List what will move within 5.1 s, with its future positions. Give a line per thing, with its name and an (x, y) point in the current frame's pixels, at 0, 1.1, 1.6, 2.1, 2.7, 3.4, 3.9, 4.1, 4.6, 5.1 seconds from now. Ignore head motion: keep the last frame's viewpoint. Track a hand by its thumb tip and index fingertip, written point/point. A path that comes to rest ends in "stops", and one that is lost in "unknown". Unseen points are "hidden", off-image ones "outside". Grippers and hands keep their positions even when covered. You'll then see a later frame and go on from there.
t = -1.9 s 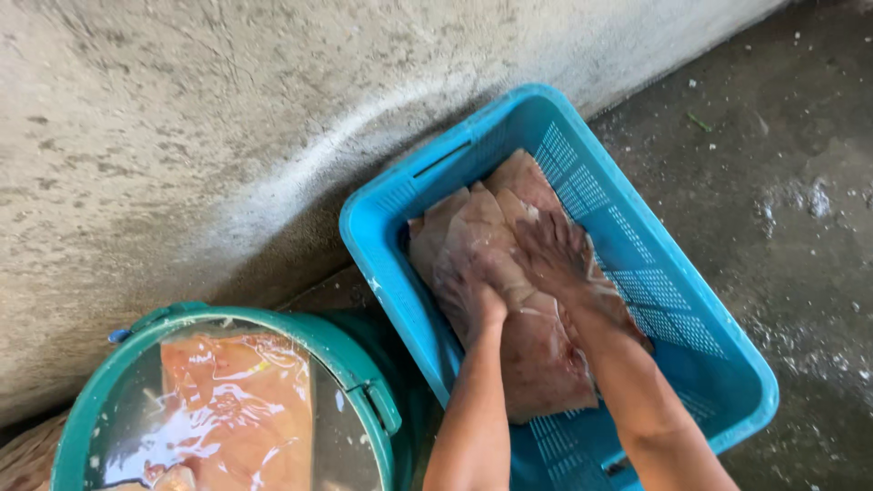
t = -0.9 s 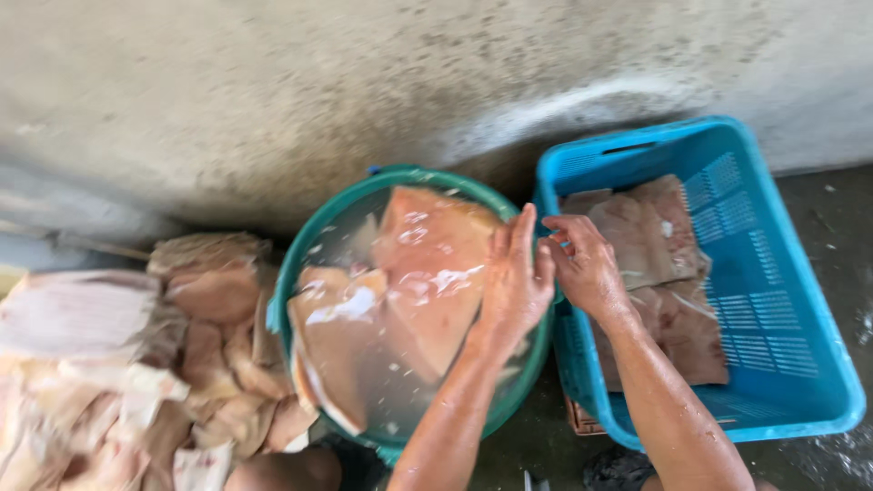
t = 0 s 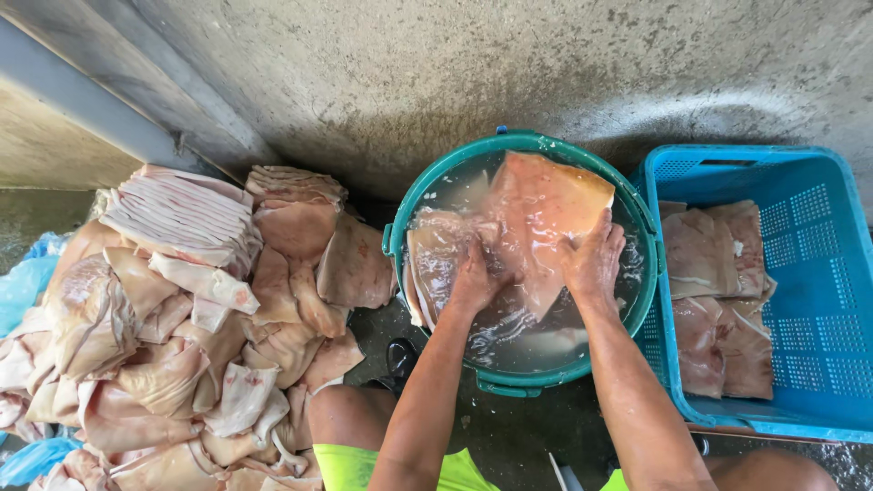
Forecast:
large square pork skin sheets: (543, 225) (528, 241) (531, 244) (535, 243) (553, 239) (530, 248) (523, 250) (515, 257) (547, 288) (536, 272)
left hand: (516, 276)/(468, 231) (490, 254)/(481, 233) (481, 247)/(491, 246) (462, 234)/(480, 249) (514, 261)/(512, 248) (497, 271)/(500, 267) (481, 272)/(483, 275) (478, 277)/(483, 280) (499, 279)/(501, 279) (486, 252)/(491, 249)
right hand: (559, 243)/(608, 209) (548, 243)/(582, 215) (494, 249)/(497, 216) (489, 242)/(488, 213) (585, 206)/(603, 197) (593, 201)/(557, 210) (574, 206)/(539, 223) (549, 226)/(526, 238) (544, 220)/(534, 210) (636, 172)/(641, 154)

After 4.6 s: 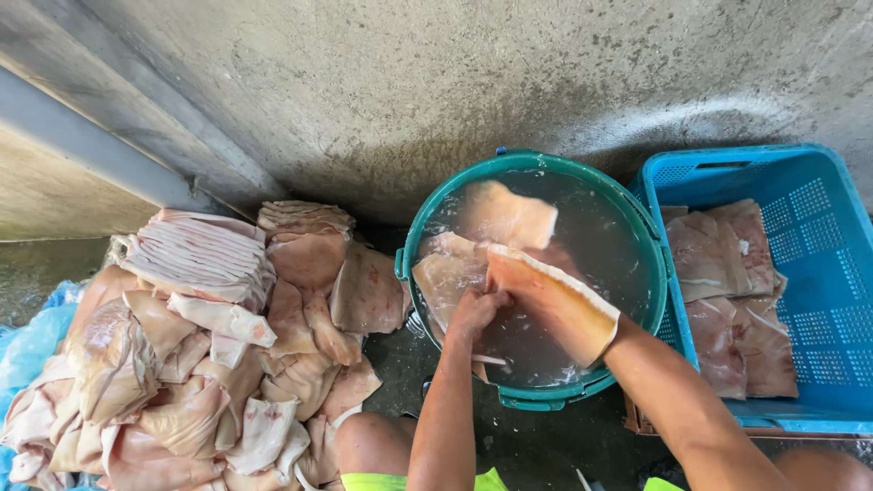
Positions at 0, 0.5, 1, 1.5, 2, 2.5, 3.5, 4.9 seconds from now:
large square pork skin sheets: (552, 300) (541, 285) (531, 281) (524, 259) (523, 256) (523, 270) (535, 226) (772, 220)
left hand: (505, 295)/(507, 294) (490, 269)/(495, 266) (467, 270)/(469, 266) (489, 268)/(485, 270) (489, 282)/(492, 279) (491, 279)/(489, 276) (510, 254)/(502, 232) (711, 233)/(692, 210)
right hand: (544, 234)/(533, 225) (628, 183)/(631, 165) (645, 175)/(639, 159) (535, 252)/(553, 220) (524, 228)/(526, 214) (536, 228)/(542, 214) (590, 234)/(611, 204) (807, 257)/(870, 215)

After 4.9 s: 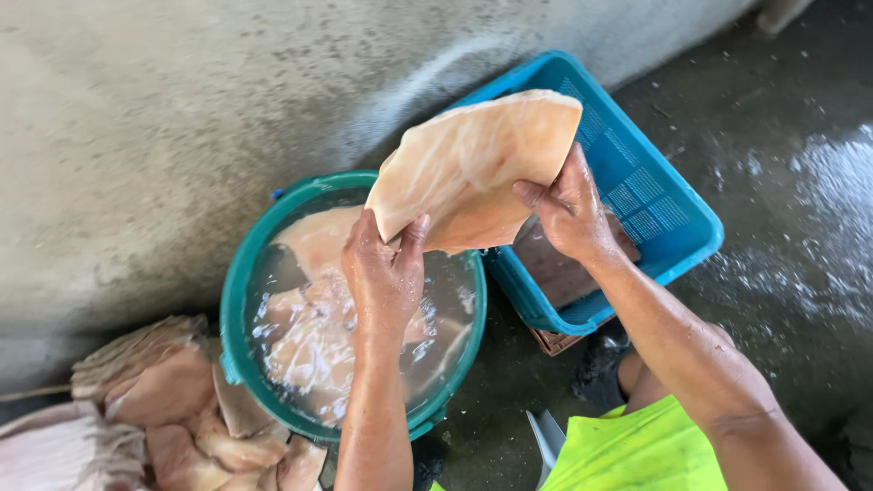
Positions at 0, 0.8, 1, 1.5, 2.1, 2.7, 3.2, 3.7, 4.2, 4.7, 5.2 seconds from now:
large square pork skin sheets: (475, 170) (589, 201) (579, 217) (570, 224) (585, 205) (574, 218) stops
bunch of pale pork skin pieces: hidden (351, 256) (351, 256) (351, 256) (351, 256) (351, 256) (366, 282) (377, 279) (375, 299) (385, 286) (348, 304)
left hand: (424, 214)/(402, 201) (572, 221)/(557, 206) (571, 230)/(560, 221) (561, 236)/(550, 240) (570, 215)/(530, 189) (365, 288)/(344, 260) (366, 317)/(331, 303) (361, 309)/(352, 294) (362, 326)/(359, 307) (371, 319)/(364, 303) (309, 319)/(304, 310)
right hand: (516, 187)/(536, 130) (624, 179)/(628, 155) (615, 192)/(616, 170) (604, 216)/(595, 195) (590, 201)/(592, 179) (411, 265)/(414, 233) (368, 288)/(363, 271) (388, 260)/(400, 237) (343, 314)/(332, 287) (360, 275)/(355, 258) (373, 272)/(364, 268)

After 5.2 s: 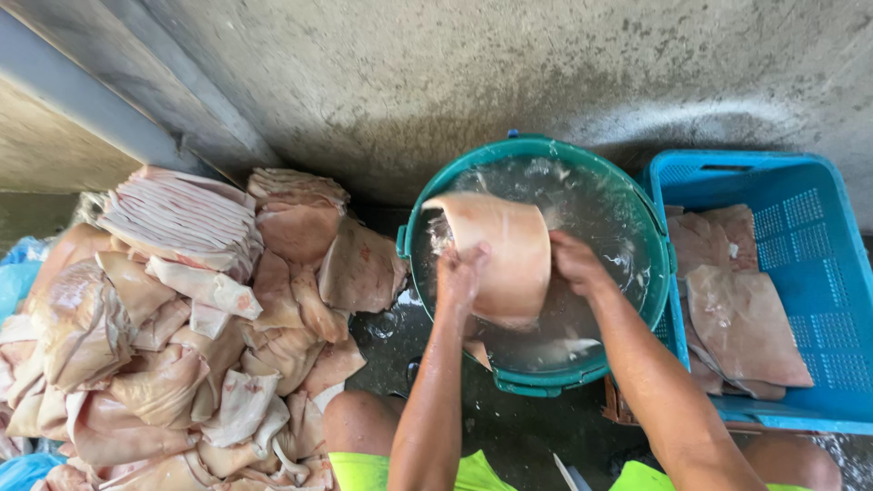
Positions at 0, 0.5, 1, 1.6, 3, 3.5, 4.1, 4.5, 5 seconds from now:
bunch of pale pork skin pieces: (502, 256) (460, 176) (531, 250) (516, 249) (550, 242) (527, 258) (518, 245) (615, 198) (673, 213)
left hand: (488, 246)/(483, 236) (447, 208)/(440, 190) (500, 234)/(509, 240) (505, 259)/(504, 252) (496, 250)/(509, 256) (480, 242)/(499, 254) (509, 248)/(496, 229) (610, 230)/(598, 192) (656, 232)/(652, 203)
right hand: (542, 245)/(533, 236) (491, 288)/(495, 262) (561, 204)/(550, 195) (532, 236)/(537, 213) (599, 188)/(597, 179) (507, 243)/(507, 215) (538, 242)/(538, 229) (659, 231)/(665, 178) (711, 239)/(723, 192)

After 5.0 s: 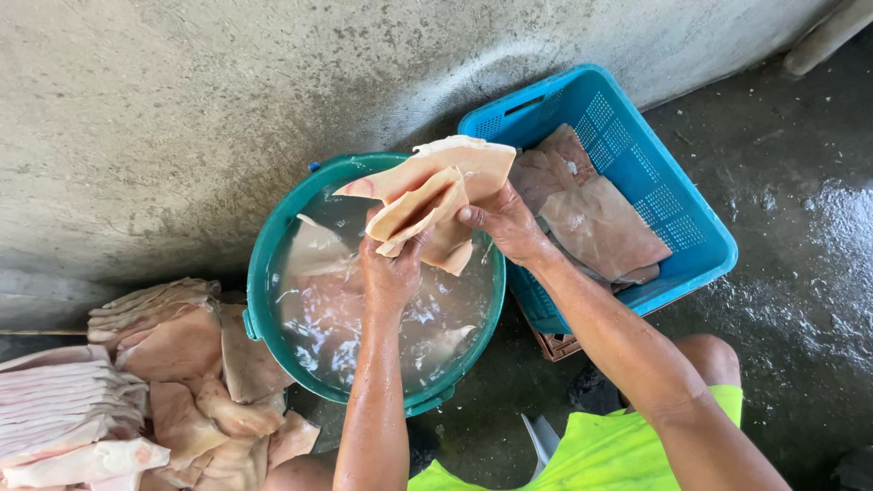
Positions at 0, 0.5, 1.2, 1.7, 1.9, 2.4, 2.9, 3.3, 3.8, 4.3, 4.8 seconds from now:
bunch of pale pork skin pieces: (436, 198) (540, 136) (569, 224) (551, 239) (549, 251) (553, 238) stops
bunch of pinkish pork skin pieces: hidden hidden hidden hidden hidden hidden (344, 285) (329, 288) (370, 276) (371, 285) (370, 292)
left hand: (426, 223)/(410, 201) (531, 164)/(514, 129) (572, 229)/(548, 213) (550, 238)/(516, 226) (542, 244)/(495, 240) (590, 227)/(546, 189) (350, 301)/(314, 281) (338, 307)/(287, 301) (357, 290)/(352, 283) (364, 300)/(348, 286) (360, 304)/(347, 285)
right hand: (464, 211)/(462, 164) (570, 156)/(585, 105) (594, 220)/(597, 208) (574, 242)/(581, 221) (572, 245)/(584, 224) (573, 211)/(583, 188) (395, 276)/(391, 251) (345, 290)/(344, 254) (377, 226)/(379, 206) (357, 263)/(362, 226) (384, 282)/(383, 251)

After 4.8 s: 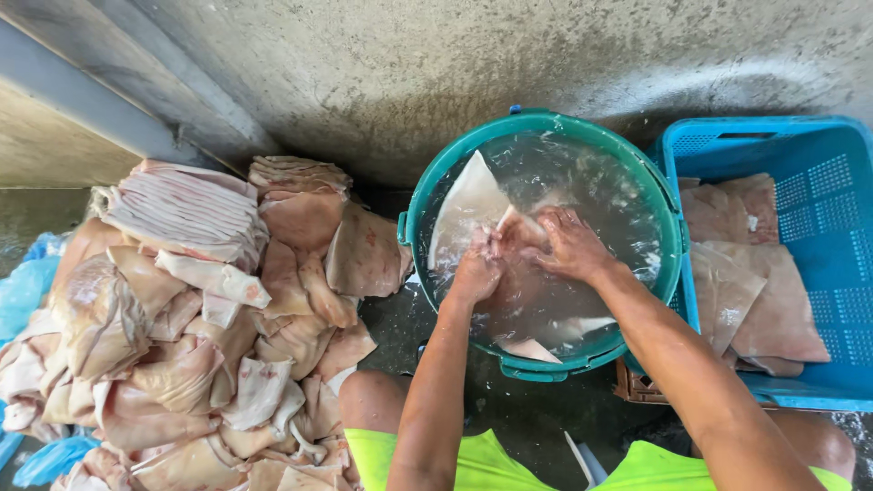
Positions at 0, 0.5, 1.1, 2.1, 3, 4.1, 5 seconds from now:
bunch of pinkish pork skin pieces: (518, 252) (547, 260) (540, 288) (524, 258) (512, 259) (531, 225) (579, 232)
left hand: (503, 258)/(499, 235) (538, 271)/(535, 250) (514, 292)/(515, 277) (505, 253)/(506, 236) (502, 229)/(486, 225) (489, 204)/(492, 191) (566, 269)/(542, 217)
right hand: (534, 250)/(546, 221) (558, 226)/(560, 202) (518, 257)/(513, 233) (594, 228)/(605, 206) (518, 250)/(530, 211) (589, 207)/(550, 191) (584, 266)/(622, 221)

